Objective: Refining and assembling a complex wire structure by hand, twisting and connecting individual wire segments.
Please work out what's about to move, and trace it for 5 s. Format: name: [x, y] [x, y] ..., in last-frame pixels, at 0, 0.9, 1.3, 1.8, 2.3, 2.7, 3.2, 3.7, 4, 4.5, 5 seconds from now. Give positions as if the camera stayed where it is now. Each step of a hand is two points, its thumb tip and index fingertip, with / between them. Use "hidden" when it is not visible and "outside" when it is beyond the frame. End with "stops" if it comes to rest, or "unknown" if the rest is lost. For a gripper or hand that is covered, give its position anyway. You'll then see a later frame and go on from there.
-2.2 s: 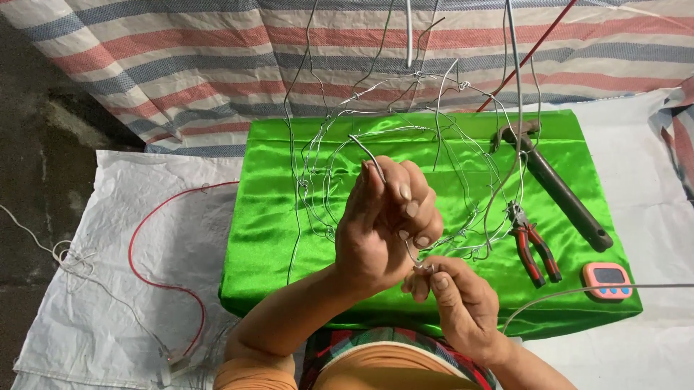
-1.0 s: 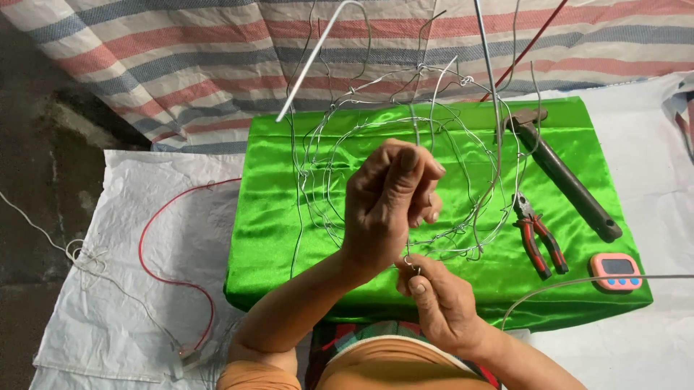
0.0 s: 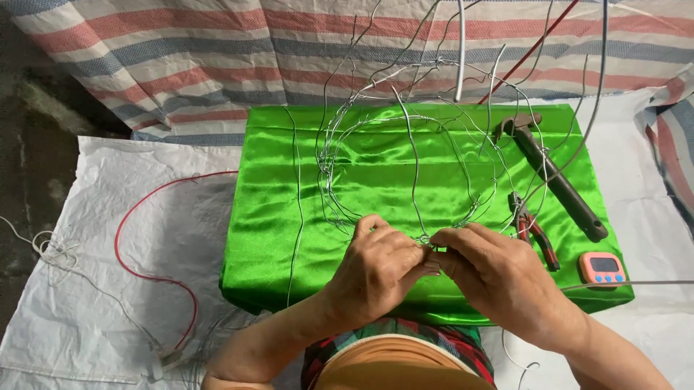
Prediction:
round silver wire frame: [425, 163] [429, 165] [426, 164] [429, 165] [435, 167] [434, 165] [442, 168] stops
right hand: [441, 263]/[436, 242] [435, 200]/[407, 176] [438, 183]/[429, 148] [438, 195]/[427, 163] [424, 217]/[422, 214] [467, 305]/[462, 289] [420, 213]/[415, 187] [439, 216]/[436, 208] [438, 242]/[434, 232] [448, 239]/[435, 232] [458, 240]/[452, 232]

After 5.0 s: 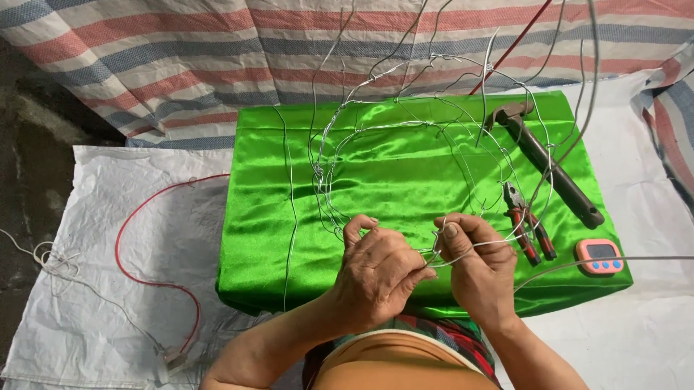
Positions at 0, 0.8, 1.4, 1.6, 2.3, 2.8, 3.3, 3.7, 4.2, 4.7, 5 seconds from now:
left hand: [433, 268]/[422, 265] [444, 276]/[437, 272] [443, 275]/[434, 270] [446, 277]/[434, 272] [443, 274]/[441, 256] [439, 263]/[437, 249] [435, 262]/[443, 241] [432, 268]/[446, 248] [425, 267]/[440, 248] [425, 275]/[428, 255] [426, 290]/[433, 253]
right hand: [449, 231]/[442, 223] [438, 285]/[426, 260] [447, 322]/[438, 296] [452, 341]/[443, 318] [459, 346]/[444, 329] [443, 312]/[431, 300] [431, 319]/[430, 299] [427, 334]/[426, 312] [436, 335]/[433, 317] [448, 328]/[435, 326] [471, 359]/[439, 348]

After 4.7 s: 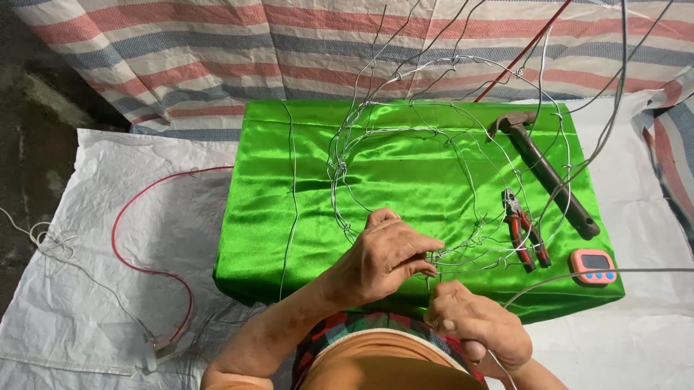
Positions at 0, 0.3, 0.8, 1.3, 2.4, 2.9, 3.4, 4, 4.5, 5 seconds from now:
round silver wire frame: [442, 165] [445, 165] [446, 162] [450, 166] [462, 154] [466, 152] [463, 143] [456, 150] [455, 149] [465, 146]
left hand: [433, 271]/[438, 251] [434, 285]/[444, 248] [438, 278]/[441, 254] [451, 279]/[454, 266] [447, 248]/[459, 235] [472, 268]/[467, 242] [474, 245]/[473, 232] [494, 211]/[508, 225] [501, 199]/[494, 201] [527, 179]/[520, 180]
right hand: [450, 325]/[438, 323] [479, 352]/[444, 342] [484, 354]/[452, 342] [503, 370]/[467, 355] [513, 162]/[479, 171] [540, 150]/[499, 143] [462, 271]/[471, 227] [437, 273]/[437, 262] [442, 270]/[437, 256] [448, 258]/[439, 249]

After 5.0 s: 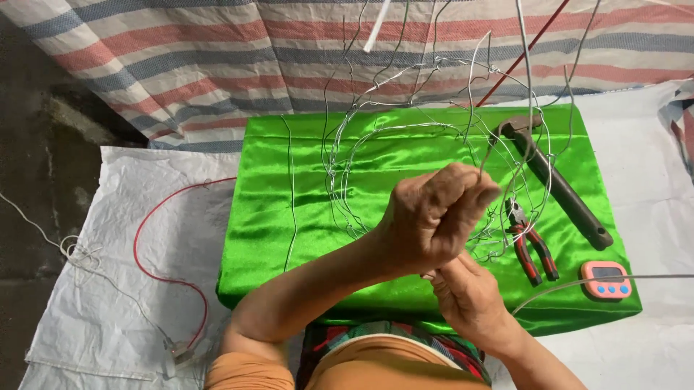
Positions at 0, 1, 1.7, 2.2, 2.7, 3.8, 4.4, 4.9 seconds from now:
round silver wire frame: [436, 163] [429, 169] [426, 167] [419, 167] [418, 161] [423, 165] [436, 167] [417, 165]
left hand: [491, 199]/[484, 200] [453, 229]/[429, 271] [462, 274]/[491, 234] [437, 198]/[454, 216] [426, 171]/[444, 192] [435, 182]/[455, 202] [333, 194]/[352, 193] [424, 176]/[443, 165]
right hand: [431, 274]/[420, 265] [421, 295]/[420, 289] [444, 303]/[434, 287] [436, 285]/[425, 257] [419, 273]/[414, 249] [415, 272]/[409, 257] [428, 257]/[429, 251] [410, 270]/[408, 258]

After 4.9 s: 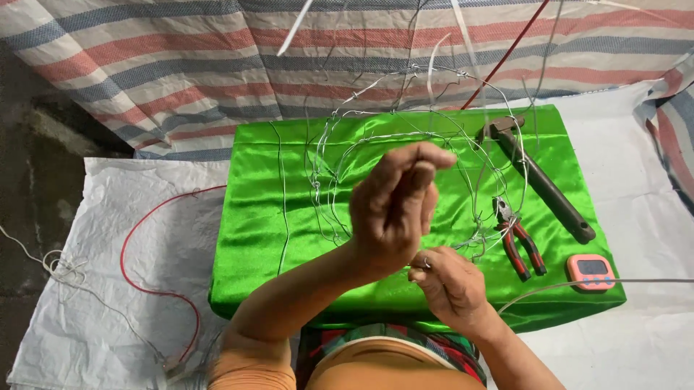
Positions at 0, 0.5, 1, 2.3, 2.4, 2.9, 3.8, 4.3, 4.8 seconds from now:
round silver wire frame: [415, 168] [417, 169] [417, 171] [416, 170] [417, 171] [416, 178] [415, 183] [395, 179] [389, 182]
left hand: [426, 180]/[443, 169] [416, 152]/[447, 155] [413, 173]/[442, 147] [445, 164]/[468, 150] [434, 195]/[449, 141] [263, 198]/[266, 184] [302, 166]/[313, 152] [285, 160]/[296, 151] [268, 173]/[287, 157]
right hand: [412, 273]/[410, 261] [420, 279]/[411, 256] [422, 270]/[413, 257] [422, 277]/[413, 249] [421, 282]/[417, 248] [520, 268]/[529, 255] [513, 166]/[493, 165] [482, 165]/[469, 167] [511, 136]/[497, 138]

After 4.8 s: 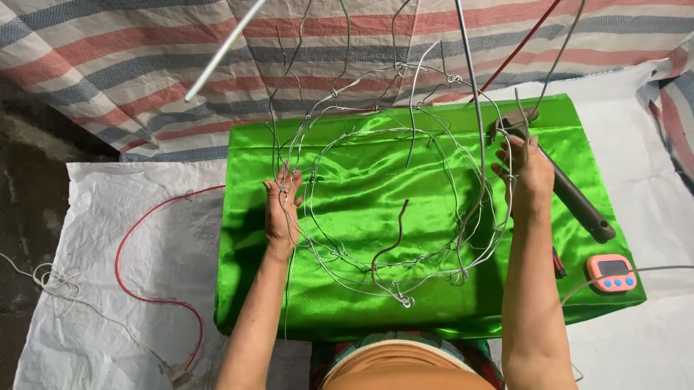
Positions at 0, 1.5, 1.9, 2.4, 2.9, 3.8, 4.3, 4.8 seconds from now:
round silver wire frame: [396, 186] [401, 193] [411, 187] [411, 187] [412, 179] [409, 191] [403, 194] [403, 197]
left hand: [265, 180]/[285, 160] [261, 226]/[268, 209] [260, 225]/[262, 217] [286, 133]/[283, 116] [297, 159]/[299, 144] [300, 116]/[307, 107] [198, 184]/[244, 183] [201, 179]/[242, 184]
right hand: [526, 135]/[510, 137] [532, 154]/[521, 156] [582, 226]/[570, 233] [554, 284]/[533, 275] [489, 239]/[476, 238] [339, 123]/[328, 89] [332, 113]/[328, 102] [336, 113]/[329, 107]

